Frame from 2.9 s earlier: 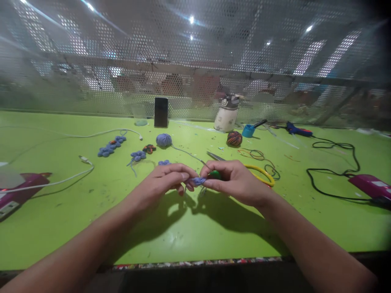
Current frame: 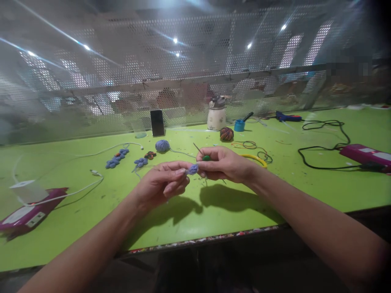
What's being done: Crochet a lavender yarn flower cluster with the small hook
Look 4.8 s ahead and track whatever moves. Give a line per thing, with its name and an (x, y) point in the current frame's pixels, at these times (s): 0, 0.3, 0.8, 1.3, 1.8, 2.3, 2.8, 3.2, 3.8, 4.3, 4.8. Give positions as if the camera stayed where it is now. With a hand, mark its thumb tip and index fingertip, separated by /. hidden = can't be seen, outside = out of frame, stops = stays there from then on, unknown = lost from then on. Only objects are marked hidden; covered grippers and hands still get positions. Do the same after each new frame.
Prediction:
small lavender crochet piece: (194, 169) (194, 170) (192, 171) (188, 155) (190, 165) (189, 154) (188, 161) (187, 164) (189, 166) (184, 163) (186, 166)
green-handled crochet hook: (206, 158) (205, 156) (205, 155) (209, 147) (207, 149) (205, 151) (205, 151) (205, 153) (204, 157) (207, 158) (208, 161)
left hand: (188, 171)/(194, 172) (188, 172)/(195, 171) (185, 174)/(195, 172) (183, 166)/(189, 159) (186, 170)/(194, 167) (182, 163)/(190, 157) (181, 160)/(183, 161) (182, 162)/(185, 163) (187, 172)/(196, 174) (185, 169)/(189, 171) (186, 172)/(189, 174)
right hand: (196, 165)/(201, 165) (194, 162)/(198, 164) (190, 163)/(198, 164) (195, 149)/(200, 156) (191, 155)/(200, 157) (191, 154)/(198, 159) (191, 153)/(198, 159) (190, 157)/(199, 161) (188, 164)/(199, 164) (191, 164)/(188, 159) (193, 165)/(194, 170)

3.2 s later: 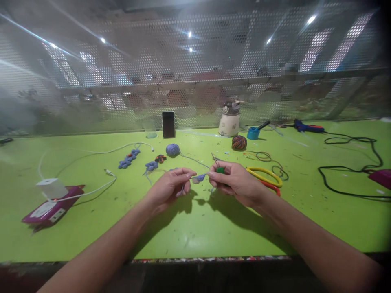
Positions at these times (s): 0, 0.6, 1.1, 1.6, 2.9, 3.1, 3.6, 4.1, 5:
small lavender crochet piece: (200, 178) (202, 181) (198, 178) (198, 181) (202, 184) (202, 187) (200, 185) (199, 183) (191, 187)
green-handled crochet hook: (220, 170) (215, 206) (227, 202) (221, 197) (208, 178) (211, 184) (207, 189) (204, 185) hidden
left hand: (194, 174)/(196, 175) (200, 187)/(209, 189) (198, 184)/(202, 186) (199, 187)/(202, 189) (200, 184)/(203, 191) (201, 184)/(201, 193) (198, 182)/(195, 193) (199, 181)/(197, 189) (186, 181)/(189, 181)
right hand: (205, 173)/(212, 177) (202, 180)/(212, 179) (205, 181)/(201, 173) (206, 180)/(206, 185) (209, 186)/(205, 188) (211, 189)/(204, 195) (213, 190)/(203, 191) (209, 189)/(201, 191) (210, 171)/(211, 181)

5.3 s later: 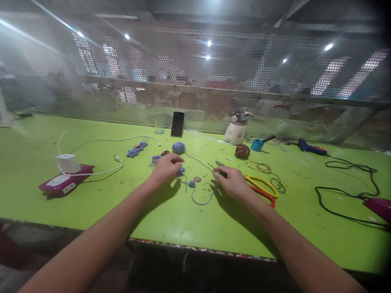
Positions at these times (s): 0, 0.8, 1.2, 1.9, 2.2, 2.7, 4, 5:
small lavender crochet piece: (192, 184) hidden hidden (180, 172) (180, 171) hidden (181, 170) (180, 169)
green-handled crochet hook: hidden (229, 184) (236, 199) stops
red and yellow handled scissors: (247, 179) (247, 179) (245, 180) (242, 221) (230, 206) (237, 217) (224, 205) (223, 206)
left hand: (183, 165)/(187, 165) (193, 184)/(193, 189) (184, 177)/(186, 180) (185, 170)/(187, 168) (183, 166)/(186, 166) (187, 171)/(187, 169) (183, 174)/(185, 171) (184, 173)/(185, 170)
right hand: (215, 173)/(212, 173) (232, 180)/(233, 175) (252, 191)/(242, 174) (239, 227)/(242, 244) (222, 194)/(226, 222) (228, 205)/(236, 234) (217, 190)/(217, 216) (216, 192)/(217, 217)

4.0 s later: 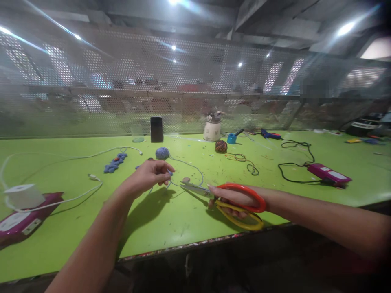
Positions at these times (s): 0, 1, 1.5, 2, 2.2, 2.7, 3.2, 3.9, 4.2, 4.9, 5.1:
small lavender crochet piece: (170, 174) (169, 173) (173, 193) (168, 184) (167, 181) (164, 175) (169, 172) hidden hidden (164, 157) (168, 153)
red and yellow handled scissors: (215, 196) (214, 197) (215, 201) (216, 199) (213, 198) (222, 194) (227, 185) (232, 179) (236, 183) (219, 203) (202, 198)
left hand: (173, 177)/(174, 174) (174, 176)/(174, 173) (179, 203)/(189, 193) (184, 191)/(192, 185) (179, 182)/(186, 174) (172, 164)/(175, 163) (179, 177)/(179, 163) (175, 171)/(175, 168) (175, 166)/(173, 160) (164, 157)/(160, 148) (167, 157)/(165, 148)
right hand: (207, 184)/(210, 208) (207, 187)/(211, 209) (207, 194)/(221, 217) (210, 199)/(231, 214) (209, 197)/(235, 215) (218, 193)/(239, 218) (220, 187)/(240, 200) (226, 185)/(243, 193) (233, 179)/(239, 200) (213, 184)/(212, 221) (209, 177)/(194, 213)

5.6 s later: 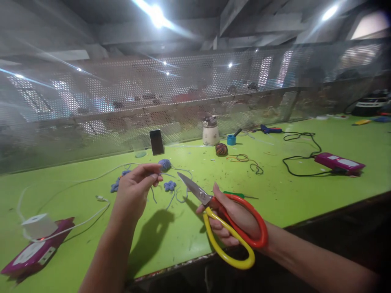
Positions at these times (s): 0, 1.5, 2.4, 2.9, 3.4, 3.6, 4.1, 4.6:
small lavender crochet piece: (160, 174) (184, 184) (190, 184) (190, 188) (191, 189) (192, 188) (192, 192) (193, 193)
red and yellow handled scissors: (209, 203) (227, 175) stops
left hand: (161, 175)/(160, 168) (186, 182)/(187, 169) (192, 187)/(192, 185) (189, 188)/(188, 187) (189, 193)/(188, 192) (192, 189)/(191, 191) (191, 195)/(191, 192) (195, 196)/(194, 193)
right hand: (212, 185)/(198, 214) (183, 185)/(187, 189) (190, 187)/(192, 183) (191, 190)/(192, 187) (195, 191)/(194, 189) (194, 190)/(195, 189) (195, 194)/(195, 192) (187, 187)/(195, 187)

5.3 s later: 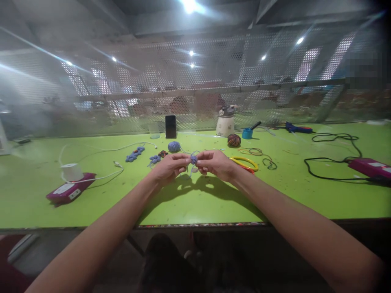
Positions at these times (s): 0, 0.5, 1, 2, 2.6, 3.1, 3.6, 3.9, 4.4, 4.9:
small lavender crochet piece: (194, 160) (192, 159) (192, 164) (190, 161) (189, 160) (188, 160) (188, 159) (186, 162) stops
left hand: (193, 162)/(192, 160) (193, 162)/(191, 159) (193, 161)/(189, 166) (191, 158)/(187, 162) (191, 155)/(187, 161) (190, 158)/(185, 162) (190, 155)/(183, 162) (188, 158)/(187, 161) (185, 159)/(183, 161) (187, 160)/(184, 164)
right hand: (194, 165)/(196, 162) (194, 161)/(196, 162) (195, 165)/(196, 164) (195, 165)/(193, 164) (193, 162)/(194, 163) (189, 166)/(190, 166) (189, 168)/(194, 171) (196, 165)/(198, 169) (194, 170)/(197, 173) (199, 173)/(195, 173)

